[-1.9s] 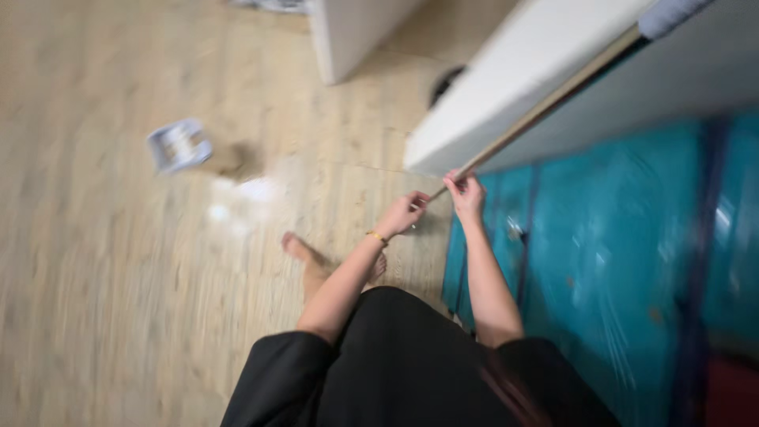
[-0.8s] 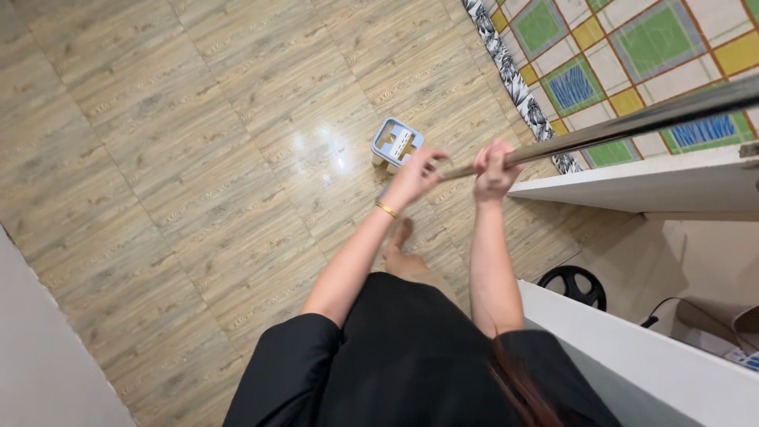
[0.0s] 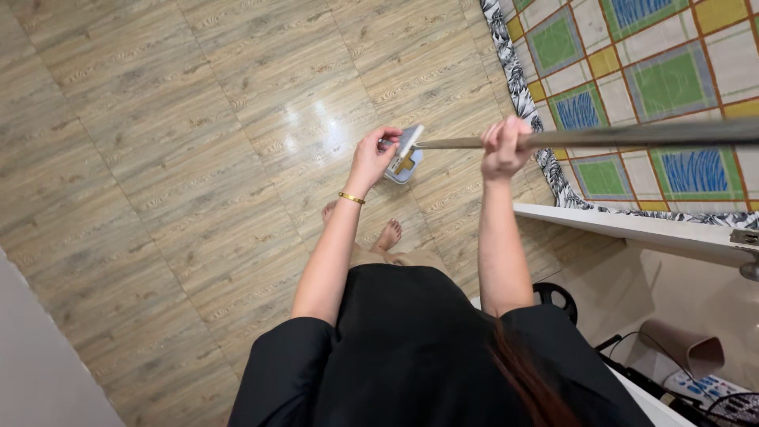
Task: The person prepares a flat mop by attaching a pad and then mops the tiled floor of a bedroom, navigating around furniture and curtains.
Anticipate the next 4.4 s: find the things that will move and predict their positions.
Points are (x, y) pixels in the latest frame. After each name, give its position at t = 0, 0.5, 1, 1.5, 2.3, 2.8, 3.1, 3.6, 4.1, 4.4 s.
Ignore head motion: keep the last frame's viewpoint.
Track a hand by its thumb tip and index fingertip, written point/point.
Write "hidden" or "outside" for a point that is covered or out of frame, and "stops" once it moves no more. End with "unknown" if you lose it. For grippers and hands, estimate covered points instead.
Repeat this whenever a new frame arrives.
flat mop with metal pole and blue grip: (522, 141) (483, 149) (527, 160) (527, 164) (570, 97) outside outside outside outside outside
left hand: (395, 144)/(398, 132) (378, 140)/(381, 130) (399, 141)/(404, 132) (408, 146)/(413, 138) (409, 138)/(411, 129) (372, 44)/outside outside outside outside outside
right hand: (512, 121)/(504, 140) (424, 131)/(423, 141) (560, 141)/(536, 161) (490, 143)/(487, 147) (578, 58)/(567, 84) outside outside outside outside outside

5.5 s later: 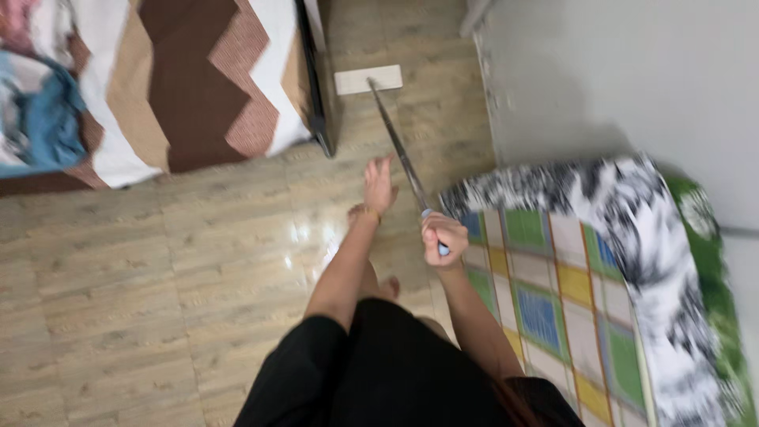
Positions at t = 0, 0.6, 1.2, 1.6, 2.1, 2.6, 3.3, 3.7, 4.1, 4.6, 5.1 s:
flat mop with metal pole and blue grip: (401, 154) outside outside outside (531, 3) (512, 180) (382, 145) (380, 150) (425, 302) (461, 394) (467, 339)
left hand: (396, 192)/(392, 159) (372, 131)/(371, 111) (426, 141)/(431, 130) (422, 146)/(423, 135) (465, 132)/(460, 100) (523, 219)/(527, 206) (405, 186)/(411, 177) (396, 187)/(402, 180) (448, 318)/(449, 308) (477, 353)/(461, 347) (463, 347)/(456, 341)
right hand: (429, 226)/(429, 237) (379, 53)/(385, 62) (506, 65)/(507, 75) (504, 6)/(506, 22) (558, 75)/(558, 89) (548, 236)/(552, 248) (429, 230)/(430, 236) (414, 237)/(418, 246) outside outside (459, 353)/(473, 338)

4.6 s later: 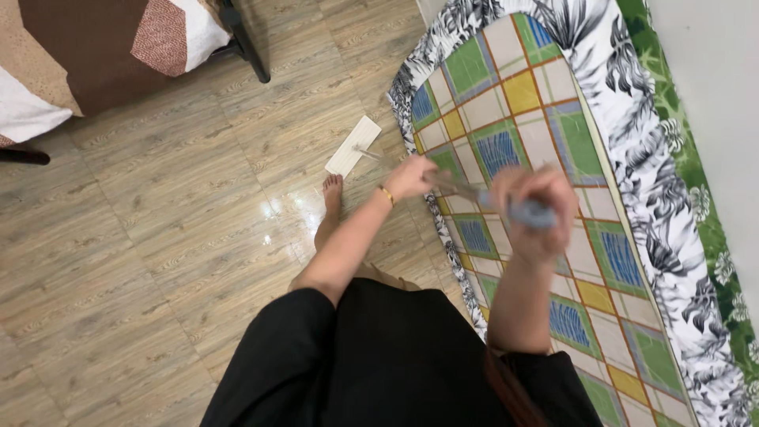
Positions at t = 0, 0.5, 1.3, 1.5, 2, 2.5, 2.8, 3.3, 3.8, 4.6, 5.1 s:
flat mop with metal pole and blue grip: (425, 176) (424, 143) (434, 202) (422, 244) outside outside outside outside outside outside outside
left hand: (443, 177)/(428, 180) (422, 151)/(414, 151) (437, 241)/(432, 219) (370, 277)/(380, 250) (324, 356)/(332, 349) outside outside outside outside outside outside
right hand: (561, 231)/(525, 198) (424, 178)/(435, 160) (369, 198)/(386, 185) (374, 237)/(376, 229) outside/(374, 415) outside outside outside outside outside outside

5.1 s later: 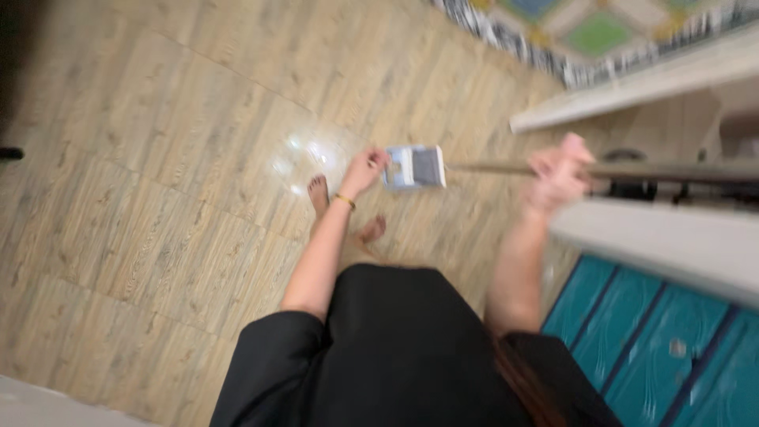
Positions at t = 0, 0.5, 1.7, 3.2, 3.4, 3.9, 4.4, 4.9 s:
flat mop with metal pole and blue grip: (546, 170) (433, 83) outside outside outside outside outside outside
left hand: (384, 160)/(382, 158) (398, 130)/(387, 82) outside outside outside outside outside outside
right hand: (571, 146)/(561, 164) (432, 84)/(429, 95) outside outside outside outside outside outside

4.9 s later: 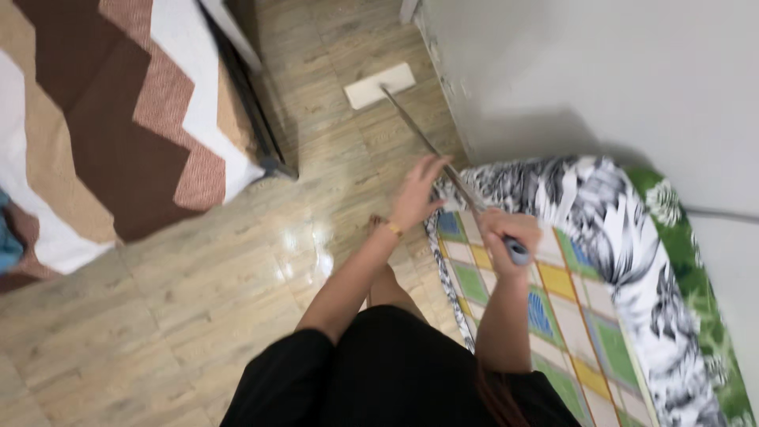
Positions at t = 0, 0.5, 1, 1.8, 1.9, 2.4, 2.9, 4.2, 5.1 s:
flat mop with metal pole and blue grip: (436, 154) (401, 295) (309, 393) outside outside outside outside outside outside
left hand: (443, 204)/(446, 158) (446, 294)/(439, 287) (346, 349)/(351, 340) (497, 386)/(485, 388) (487, 387)/(477, 390) outside outside outside outside
right hand: (488, 231)/(496, 240) outside outside outside outside outside outside outside outside

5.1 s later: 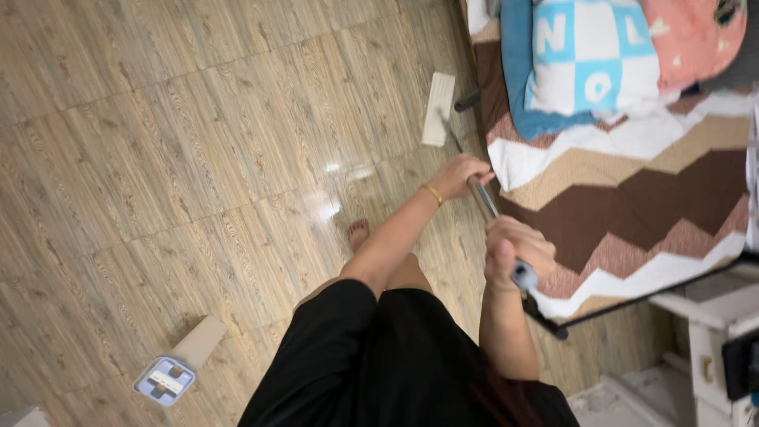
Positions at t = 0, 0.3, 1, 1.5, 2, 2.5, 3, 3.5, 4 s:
flat mop with metal pole and blue grip: (474, 180) (428, 116) outside outside outside outside outside (272, 41) (207, 5)
left hand: (492, 175)/(476, 178) (448, 124)/(437, 128) outside outside outside outside outside (296, 46)/(286, 44) (238, 21)/(227, 20)
right hand: (510, 243)/(502, 256) (540, 150)/(531, 176) outside outside outside outside outside outside outside

